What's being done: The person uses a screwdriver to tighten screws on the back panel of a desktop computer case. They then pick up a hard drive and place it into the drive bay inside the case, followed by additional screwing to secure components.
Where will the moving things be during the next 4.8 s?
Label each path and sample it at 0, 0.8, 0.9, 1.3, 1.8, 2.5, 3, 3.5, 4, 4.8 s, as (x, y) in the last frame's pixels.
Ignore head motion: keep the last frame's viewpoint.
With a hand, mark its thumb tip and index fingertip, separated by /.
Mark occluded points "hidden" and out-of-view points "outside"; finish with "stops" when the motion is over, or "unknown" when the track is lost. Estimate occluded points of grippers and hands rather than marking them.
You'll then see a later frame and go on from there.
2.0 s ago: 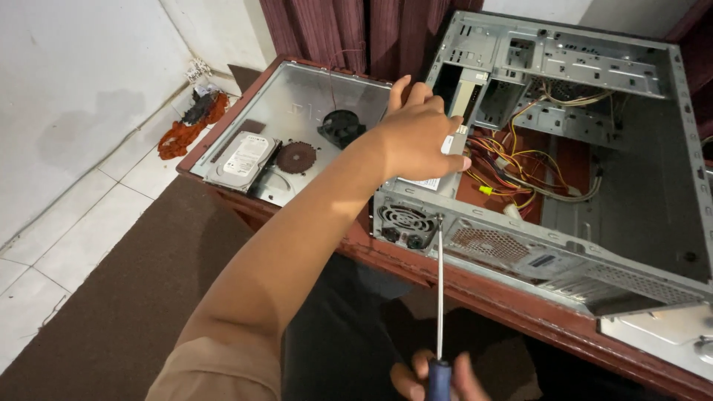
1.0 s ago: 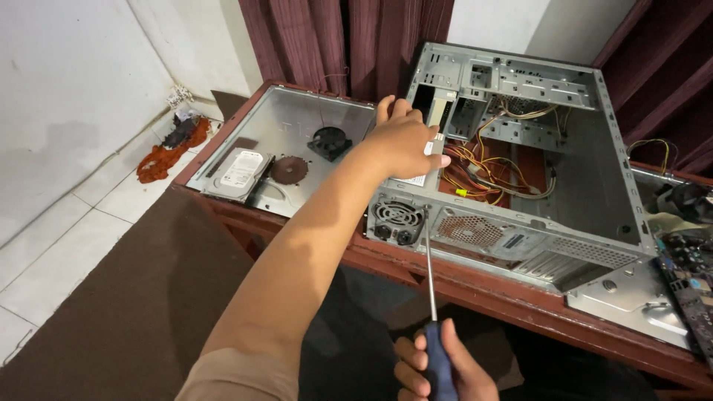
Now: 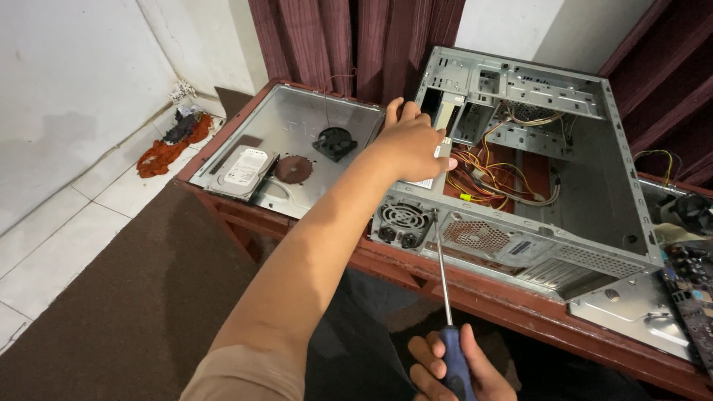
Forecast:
blue-handled screwdriver: (449, 319) (449, 316) (447, 317) (433, 320) (432, 321) (428, 320) (416, 320) stops
right hand: (464, 328)/(440, 352) (458, 329)/(441, 350) (452, 329)/(434, 350) (438, 335)/(420, 352) (427, 334)/(419, 354) (441, 330)/(408, 355) (426, 329)/(394, 354) (430, 328)/(397, 354) (426, 327)/(396, 351) (417, 333)/(397, 354)

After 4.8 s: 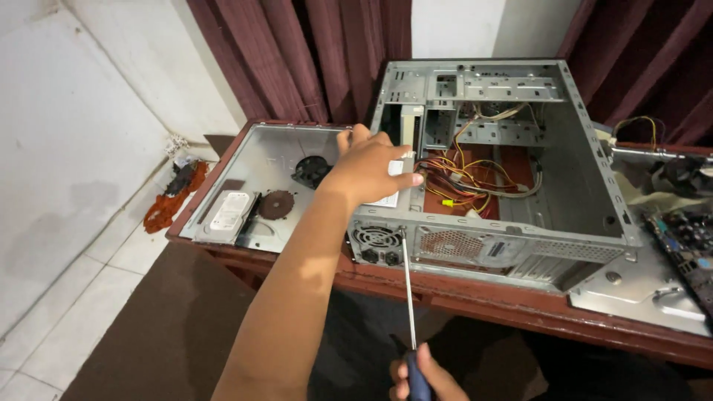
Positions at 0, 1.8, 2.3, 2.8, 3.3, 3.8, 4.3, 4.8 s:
blue-handled screwdriver: (412, 336) hidden hidden (413, 369) (417, 367) (412, 357) (393, 343) (376, 332)
small metal screw: hidden hidden hidden hidden (354, 285) (352, 286) (370, 280) (367, 257)
left hand: (422, 175)/(411, 150) (250, 246)/(252, 233) (250, 246)/(249, 243) (330, 279)/(328, 272) (347, 284)/(347, 280) (354, 288)/(353, 281) (325, 229)/(330, 235) (409, 166)/(407, 146)

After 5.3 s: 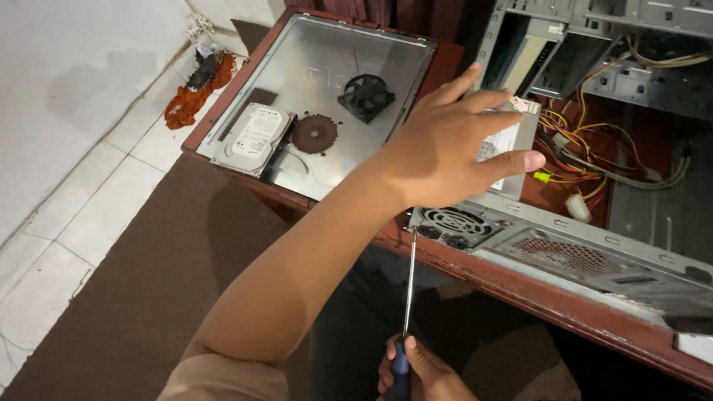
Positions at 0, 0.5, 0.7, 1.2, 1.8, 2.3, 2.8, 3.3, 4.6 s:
blue-handled screwdriver: (407, 323) (403, 322) (401, 326) (402, 328) (389, 325) (395, 327) (391, 328) (401, 331) (403, 327)
left hand: (539, 159)/(520, 112) (539, 156)/(524, 111) (456, 143)/(455, 117) (411, 277)/(424, 277) (408, 275)/(416, 259) (416, 279)/(411, 270) (411, 272)/(408, 268) (416, 271)/(417, 268) (430, 274)/(404, 261)
right hand: (407, 331)/(389, 353) (403, 330)/(384, 355) (393, 341)/(377, 355) (396, 348)/(381, 368) (373, 376)/(360, 346) (376, 380)/(368, 360) (383, 382)/(357, 365) (383, 380)/(366, 361) (387, 350)/(373, 348)

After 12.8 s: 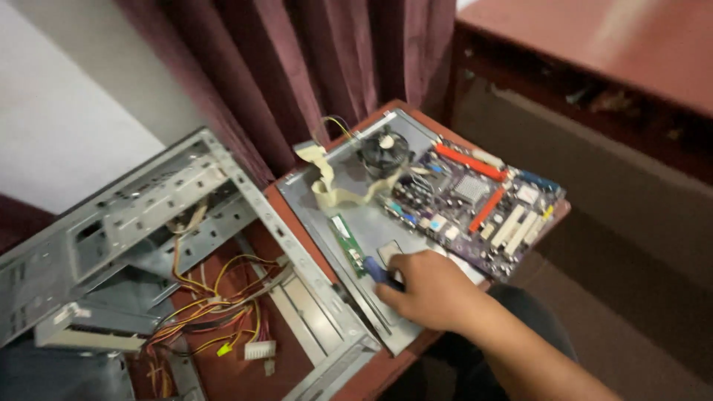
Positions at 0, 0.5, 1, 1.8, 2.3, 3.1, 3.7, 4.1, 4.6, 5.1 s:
hard drive with white label: hidden hidden outside (243, 259) (229, 255) (226, 250) (219, 232) (212, 240) (221, 230) (227, 221)
right hand: (374, 286)/(390, 287) (365, 295)/(377, 287) outside/(226, 281) (230, 259)/(222, 202) (206, 250)/(225, 218) (209, 247)/(224, 213) (214, 223)/(222, 199) (193, 254)/(235, 226) (232, 240)/(248, 228) (251, 264)/(253, 235)

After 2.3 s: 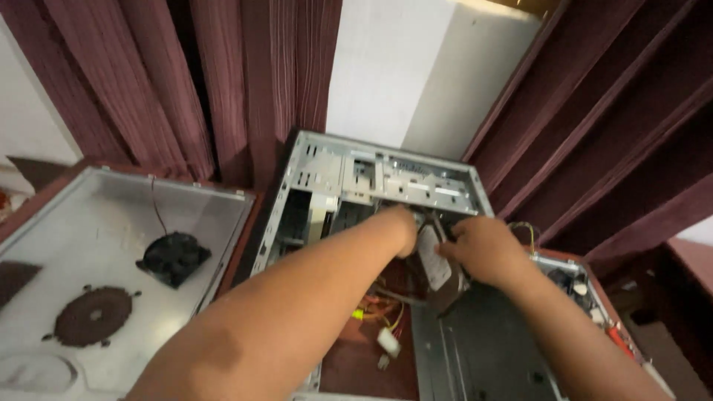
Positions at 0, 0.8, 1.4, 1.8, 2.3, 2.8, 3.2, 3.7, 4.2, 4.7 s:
hard drive with white label: (439, 263) (436, 257) (426, 238) (433, 243) (436, 240) (432, 235) (436, 233) (425, 240) (417, 250) (417, 250)
left hand: (412, 237)/(400, 231) (422, 263)/(402, 239) (420, 292)/(403, 251) (449, 287)/(424, 212) (447, 259)/(424, 218) (446, 254)/(425, 240) (432, 262)/(431, 216) (415, 263)/(410, 241) (397, 278)/(397, 246) (418, 279)/(404, 261)
right hand: (438, 249)/(453, 237) (436, 247)/(454, 234) (437, 232)/(448, 221) (423, 242)/(448, 247) (442, 254)/(451, 255) (427, 278)/(440, 260) (424, 279)/(438, 264) (411, 285)/(424, 263) (414, 295)/(418, 266) (413, 303)/(420, 267)

